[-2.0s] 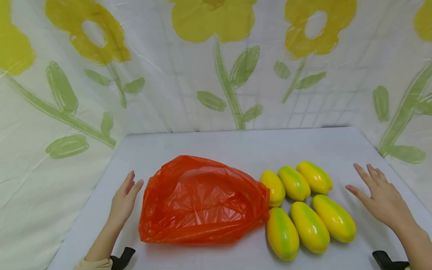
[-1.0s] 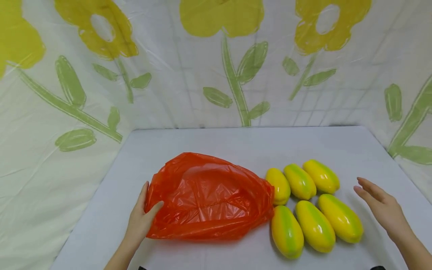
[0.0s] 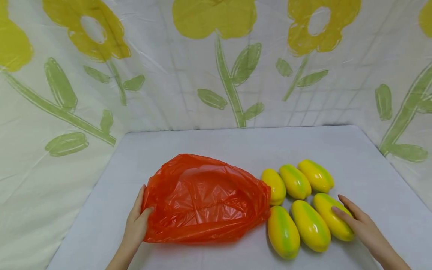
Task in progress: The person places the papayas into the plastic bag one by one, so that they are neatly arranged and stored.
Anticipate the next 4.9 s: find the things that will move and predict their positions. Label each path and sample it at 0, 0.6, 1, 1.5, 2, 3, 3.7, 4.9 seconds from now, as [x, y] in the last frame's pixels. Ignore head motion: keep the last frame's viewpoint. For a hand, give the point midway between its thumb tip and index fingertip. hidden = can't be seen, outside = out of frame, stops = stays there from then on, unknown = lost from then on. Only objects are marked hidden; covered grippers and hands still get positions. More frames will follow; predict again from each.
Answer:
yellow-green papaya: [333, 217] [333, 217] [334, 216] [336, 215] [336, 211] [321, 206] [288, 206] [233, 197]

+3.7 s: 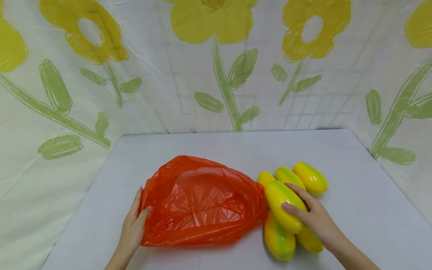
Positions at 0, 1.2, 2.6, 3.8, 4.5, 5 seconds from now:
yellow-green papaya: [286, 207] [231, 199] [193, 190] [184, 190] stops
right hand: [282, 191] [228, 182] [191, 176] [183, 179] [179, 180] [179, 179]

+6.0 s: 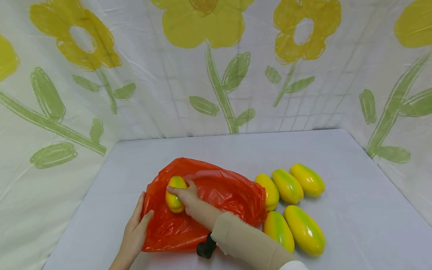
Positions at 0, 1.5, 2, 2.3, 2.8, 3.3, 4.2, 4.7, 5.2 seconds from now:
right hand: [174, 183] [178, 182] [185, 182] [186, 182] [195, 183] [197, 190] [208, 202] [214, 205] [227, 204]

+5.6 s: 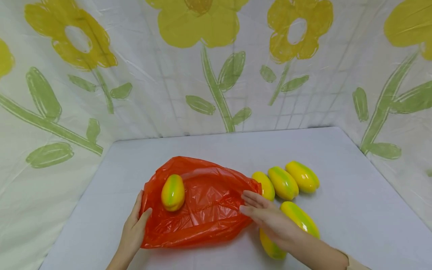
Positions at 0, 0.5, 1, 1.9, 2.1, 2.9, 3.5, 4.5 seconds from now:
right hand: [239, 198] [266, 195] [292, 192] [299, 204] [297, 207] [294, 209] [297, 209] [307, 204]

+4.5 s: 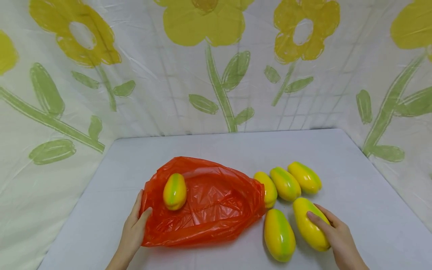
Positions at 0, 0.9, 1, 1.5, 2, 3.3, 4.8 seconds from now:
yellow-green papaya: [312, 224] [301, 212] [300, 211] [293, 208] [281, 207] [246, 200] [203, 188]
right hand: [309, 206] [299, 193] [298, 192] [291, 190] [278, 190] [241, 184] [200, 175]

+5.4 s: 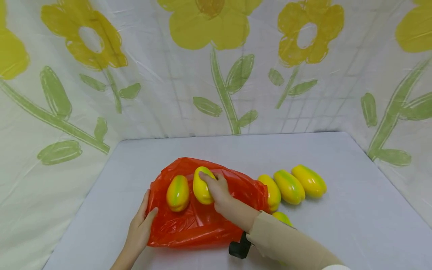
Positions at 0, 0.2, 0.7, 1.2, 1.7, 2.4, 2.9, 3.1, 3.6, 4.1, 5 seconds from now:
right hand: [203, 173] [203, 174] [200, 176] [197, 179] [197, 178] [200, 176] [210, 178] [213, 182] [225, 184] [248, 186] [294, 204]

